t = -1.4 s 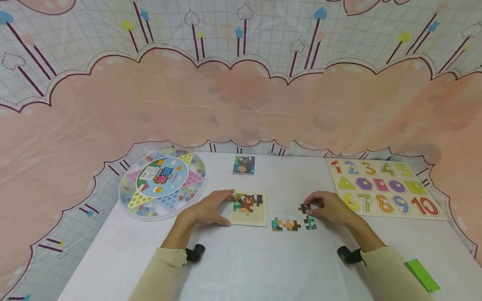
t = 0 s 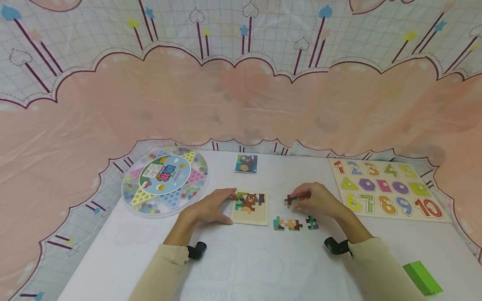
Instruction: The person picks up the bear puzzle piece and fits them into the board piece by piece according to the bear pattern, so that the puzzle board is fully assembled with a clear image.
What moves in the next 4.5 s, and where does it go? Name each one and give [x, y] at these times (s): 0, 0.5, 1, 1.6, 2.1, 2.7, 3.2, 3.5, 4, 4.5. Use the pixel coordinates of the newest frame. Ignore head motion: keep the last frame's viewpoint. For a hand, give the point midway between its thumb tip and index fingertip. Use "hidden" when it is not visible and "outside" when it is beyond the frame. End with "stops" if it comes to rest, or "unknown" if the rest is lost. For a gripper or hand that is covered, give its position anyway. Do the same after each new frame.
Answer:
dark brown jigsaw piece: [291, 201] [267, 202] [261, 203] stops
right hand: [286, 202] [262, 203] [253, 207] [255, 210] [254, 209] [253, 207] [252, 207] [252, 207] [251, 207] [268, 206]

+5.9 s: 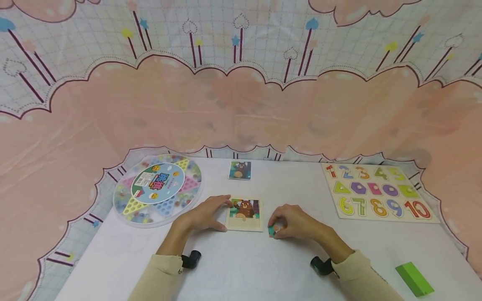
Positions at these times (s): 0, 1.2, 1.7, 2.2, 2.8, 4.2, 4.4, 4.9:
teal and orange jigsaw piece: [273, 230] [257, 216] [239, 216] [235, 220] stops
right hand: [266, 232] [251, 219] [233, 218] [227, 223] [227, 224] [228, 220] [228, 220] [243, 206]

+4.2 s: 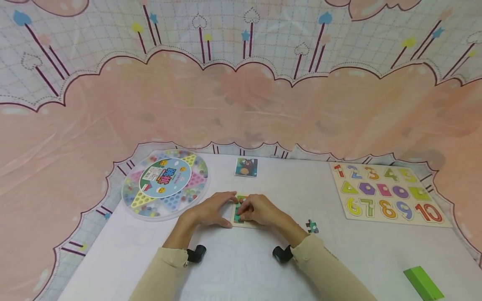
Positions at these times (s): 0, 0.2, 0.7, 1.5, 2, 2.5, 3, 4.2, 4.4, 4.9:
orange and brown jigsaw piece: [296, 229] [296, 229] [296, 229] [296, 229] [294, 228] [293, 227] [291, 219] [248, 214] stops
right hand: [234, 217] [234, 217] [250, 203] [287, 225] [287, 230] [288, 230] [286, 222] [245, 217] [245, 218] [244, 222]

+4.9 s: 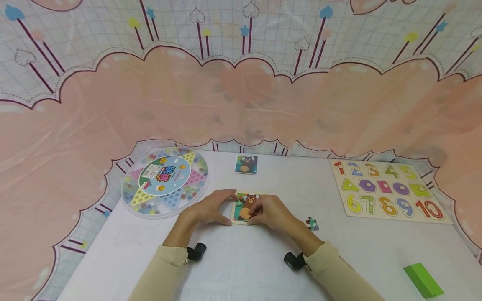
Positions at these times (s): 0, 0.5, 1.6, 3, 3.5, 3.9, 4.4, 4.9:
teal and dark green jigsaw piece: [312, 224] [312, 224] [312, 224] [312, 224] [314, 225] [313, 226] [313, 222] [307, 200]
right hand: [243, 219] [243, 219] [246, 221] [304, 222] [305, 225] [305, 227] [305, 224] [302, 203]

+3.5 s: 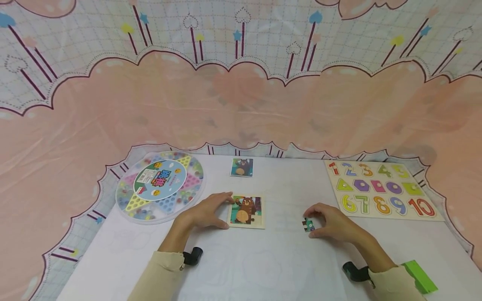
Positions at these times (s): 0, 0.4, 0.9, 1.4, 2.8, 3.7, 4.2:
teal and dark green jigsaw piece: [309, 225] [308, 225] [308, 222] [302, 200] [256, 216] stops
right hand: [301, 225] [301, 227] [301, 224] [297, 204] [250, 220] stops

